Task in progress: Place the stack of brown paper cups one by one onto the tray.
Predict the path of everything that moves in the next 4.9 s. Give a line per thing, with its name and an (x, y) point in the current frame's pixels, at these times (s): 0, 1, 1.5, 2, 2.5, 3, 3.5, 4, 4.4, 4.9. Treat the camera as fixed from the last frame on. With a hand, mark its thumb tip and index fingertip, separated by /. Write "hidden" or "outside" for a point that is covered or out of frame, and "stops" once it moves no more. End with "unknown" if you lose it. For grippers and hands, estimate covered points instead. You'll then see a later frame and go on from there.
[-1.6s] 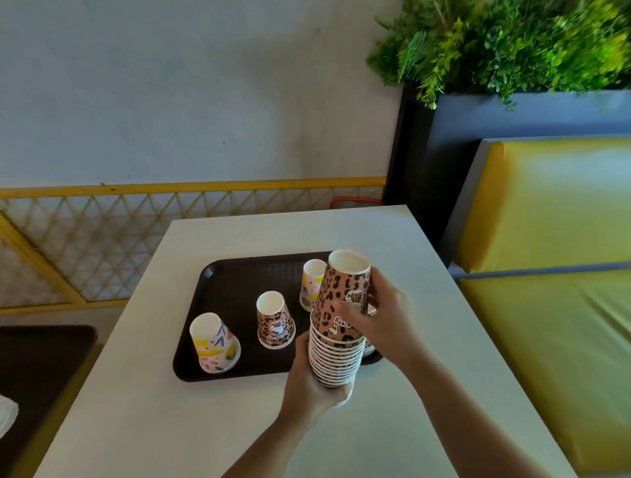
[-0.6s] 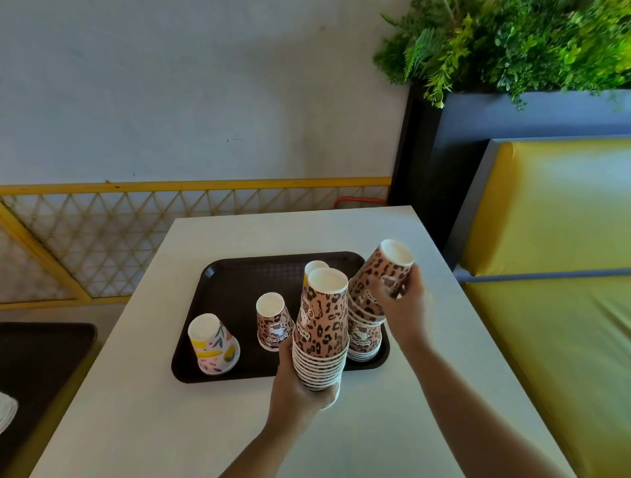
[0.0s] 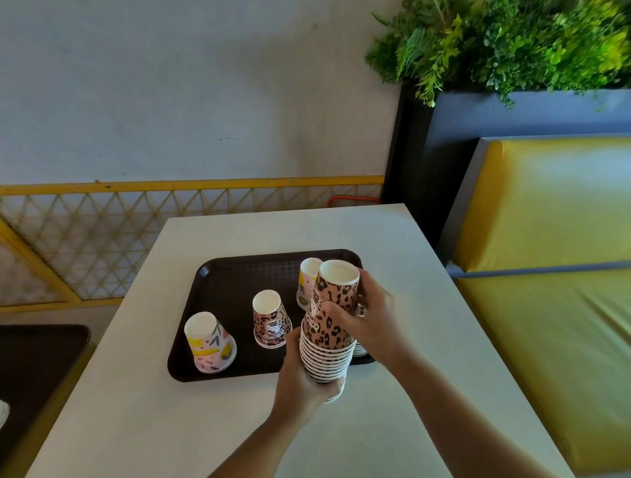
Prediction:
stack of brown leopard-print paper cups: (328, 330) (323, 326) (324, 324) (328, 346) (323, 330) (322, 323) (324, 333) (324, 335) (320, 322) (323, 316)
brown leopard-print paper cup: (332, 301) (386, 249) (359, 306) hidden hidden hidden hidden hidden hidden hidden
brown leopard-print paper cup: hidden hidden hidden (334, 304) (376, 235) (359, 300) hidden hidden hidden hidden
brown leopard-print paper cup: hidden hidden hidden hidden hidden hidden (327, 306) (354, 260) (371, 253) (355, 293)
left hand: (351, 383)/(318, 330) (346, 376)/(314, 328) (348, 373)/(316, 324) (353, 375)/(320, 328) (344, 376)/(312, 332) (348, 371)/(313, 323) (350, 364)/(319, 319) (350, 365)/(321, 325) (347, 360)/(315, 319) (347, 359)/(313, 315)
right hand: (320, 306)/(336, 267) (390, 235)/(403, 224) (348, 280)/(371, 247) (321, 303)/(339, 269) (378, 227)/(394, 207) (345, 271)/(379, 236) (311, 309)/(334, 274) (350, 247)/(366, 224) (359, 245)/(388, 214) (317, 299)/(344, 255)

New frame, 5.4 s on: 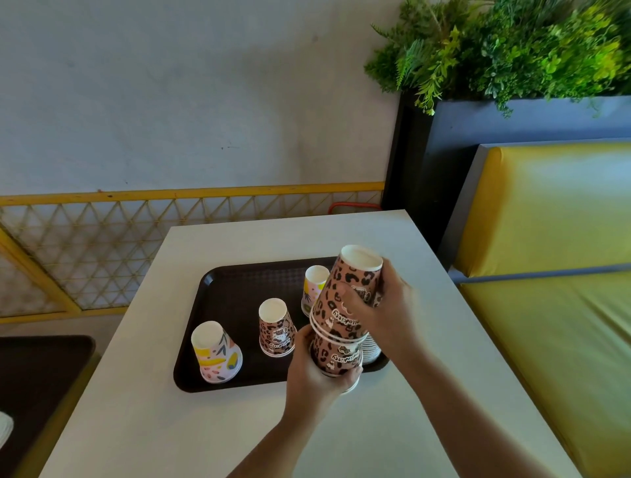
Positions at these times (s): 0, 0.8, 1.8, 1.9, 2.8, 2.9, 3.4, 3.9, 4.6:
stack of brown leopard-print paper cups: (336, 351) (327, 328) (330, 331) (330, 330) (326, 322) (327, 333) (331, 333) (325, 323) (342, 264)
brown leopard-print paper cup: (347, 293) (369, 303) (369, 303) (369, 303) hidden hidden hidden hidden hidden
brown leopard-print paper cup: hidden hidden (356, 245) (372, 229) (364, 295) (364, 295) (364, 295) (364, 295) hidden
brown leopard-print paper cup: hidden hidden hidden hidden hidden (329, 314) (362, 243) (371, 247) (377, 277)
left hand: (365, 373)/(329, 325) (355, 365)/(318, 325) (359, 370)/(321, 318) (358, 368)/(320, 318) (355, 363)/(320, 312) (365, 370)/(322, 309) (359, 370)/(327, 324) (355, 358)/(320, 314) (366, 304)/(332, 252)
right hand: (337, 289)/(355, 261) (354, 279)/(394, 245) (345, 255)/(373, 215) (359, 239)/(395, 195) (306, 322)/(334, 274) (310, 316)/(335, 272) (347, 236)/(383, 195) (355, 245)/(383, 207) (327, 278)/(360, 217)

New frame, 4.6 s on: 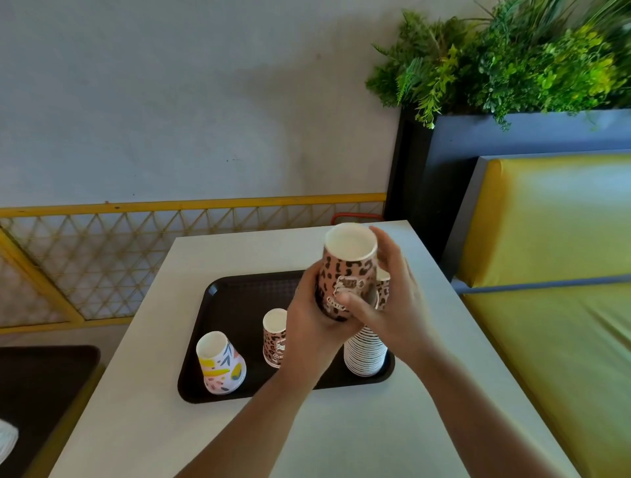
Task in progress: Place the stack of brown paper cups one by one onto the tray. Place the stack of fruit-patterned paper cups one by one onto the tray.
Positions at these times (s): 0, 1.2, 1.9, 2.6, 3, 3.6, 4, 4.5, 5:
stack of brown leopard-print paper cups: (346, 275) (379, 286) stops
stack of fruit-patterned paper cups: hidden hidden outside outside outside outside outside (4, 424) (178, 358)
left hand: (369, 314)/(335, 263) (345, 297)/(365, 302) (181, 363)/(177, 346) outside outside outside outside outside (198, 444)/(173, 385)
right hand: (331, 288)/(362, 229) (355, 299)/(386, 268) (200, 343)/(203, 301) outside outside outside outside outside (98, 368)/(123, 323)

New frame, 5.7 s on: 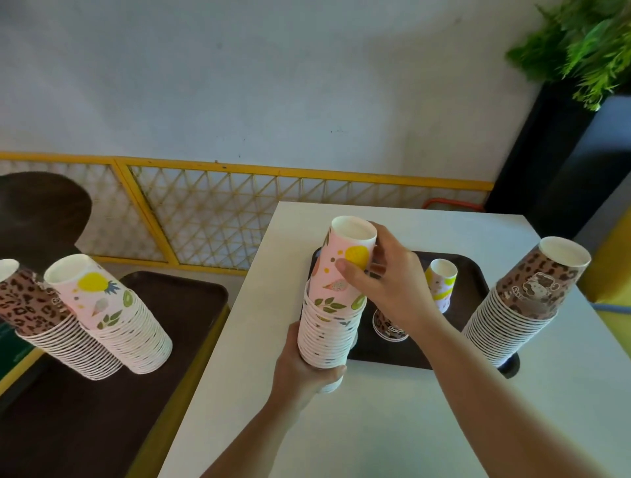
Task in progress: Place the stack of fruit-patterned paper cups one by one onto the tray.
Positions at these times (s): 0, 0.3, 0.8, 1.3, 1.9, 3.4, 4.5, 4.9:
stack of fruit-patterned paper cups: (333, 301) (320, 323) (289, 308) (282, 308) (300, 331) (299, 306) (304, 325) (299, 313)
fruit-patterned paper cup: (343, 264) (346, 236) (353, 287) (325, 316) hidden hidden hidden hidden
fruit-patterned paper cup: hidden hidden hidden hidden (307, 271) (327, 310) hidden hidden
fruit-patterned paper cup: hidden hidden hidden hidden hidden hidden (329, 252) (345, 270)
left hand: (347, 373)/(316, 329) (337, 369)/(307, 328) (310, 366)/(278, 327) (301, 363)/(269, 326) (318, 367)/(289, 327) (316, 360)/(284, 321) (320, 364)/(292, 325) (317, 361)/(285, 322)
right hand: (335, 260)/(349, 225) (349, 221)/(359, 209) (347, 285)/(369, 262) (319, 287)/(337, 260) (301, 272)/(315, 244) (299, 283)/(317, 249) (327, 245)/(341, 238) (335, 271)/(355, 247)

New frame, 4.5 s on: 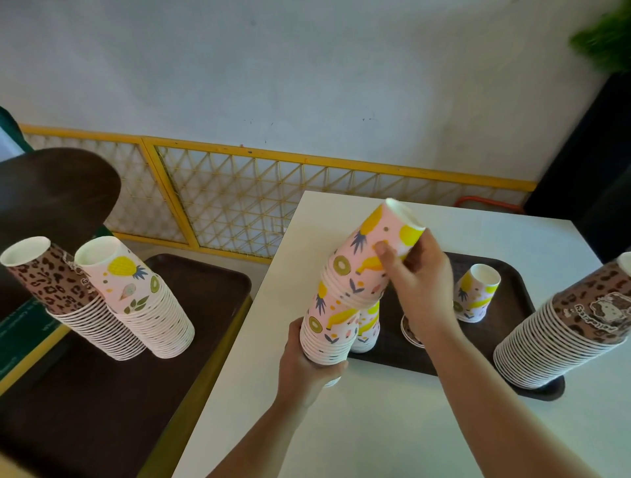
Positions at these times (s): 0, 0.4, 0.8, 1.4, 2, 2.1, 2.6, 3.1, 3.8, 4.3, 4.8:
stack of fruit-patterned paper cups: (330, 324) (326, 310) (332, 309) (328, 332) (325, 312) (325, 311) (329, 310) (327, 337) (317, 317) (330, 316) (330, 347)
fruit-patterned paper cup: (372, 252) (382, 271) (364, 309) hidden hidden hidden hidden hidden hidden hidden hidden
fruit-patterned paper cup: hidden hidden hidden (362, 265) (369, 285) (365, 304) hidden hidden hidden hidden hidden
fruit-patterned paper cup: hidden hidden hidden hidden hidden hidden hidden (346, 274) (369, 271) (369, 282) hidden
left hand: (348, 369)/(319, 324) (345, 365)/(313, 320) (354, 363)/(319, 320) (350, 370)/(319, 326) (350, 360)/(314, 319) (352, 359)/(317, 320) (358, 359)/(322, 313) (354, 363)/(319, 322) (344, 357)/(308, 317) (361, 356)/(322, 312) (361, 368)/(327, 321)
right hand: (371, 244)/(385, 238) (371, 271)/(394, 247) (321, 303)/(346, 257) (364, 257)/(375, 252) (357, 282)/(380, 248) (355, 286)/(382, 249) (324, 308)/(342, 266) (346, 273)/(358, 240) (361, 273)/(383, 243) (316, 317)/(340, 267) (335, 289)/(354, 250)

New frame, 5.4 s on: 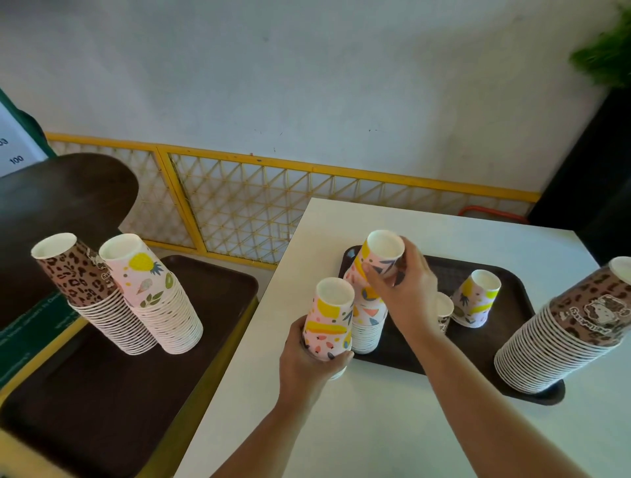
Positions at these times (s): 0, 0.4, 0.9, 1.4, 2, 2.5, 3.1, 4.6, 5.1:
stack of fruit-patterned paper cups: (328, 320) (334, 317) (342, 343) (337, 320) (341, 318) (341, 328) (341, 319) (338, 315) (367, 249)
fruit-patterned paper cup: (374, 268) (371, 287) hidden hidden hidden hidden hidden hidden hidden
fruit-patterned paper cup: hidden hidden (351, 295) (383, 235) (372, 271) (372, 271) hidden hidden hidden
fruit-patterned paper cup: hidden hidden hidden hidden hidden (347, 306) (384, 232) hidden hidden
left hand: (351, 357)/(320, 320) (359, 357)/(326, 318) (366, 366)/(335, 322) (360, 360)/(328, 319) (367, 353)/(333, 313) (367, 360)/(335, 313) (363, 356)/(334, 319) (363, 357)/(336, 316) (395, 291)/(353, 232)
right hand: (363, 268)/(389, 236) (342, 304)/(363, 268) (341, 296)/(361, 260) (370, 232)/(401, 202) (323, 322)/(355, 274) (338, 307)/(355, 274) (371, 234)/(403, 200) (363, 241)/(390, 205) (350, 274)/(369, 212)

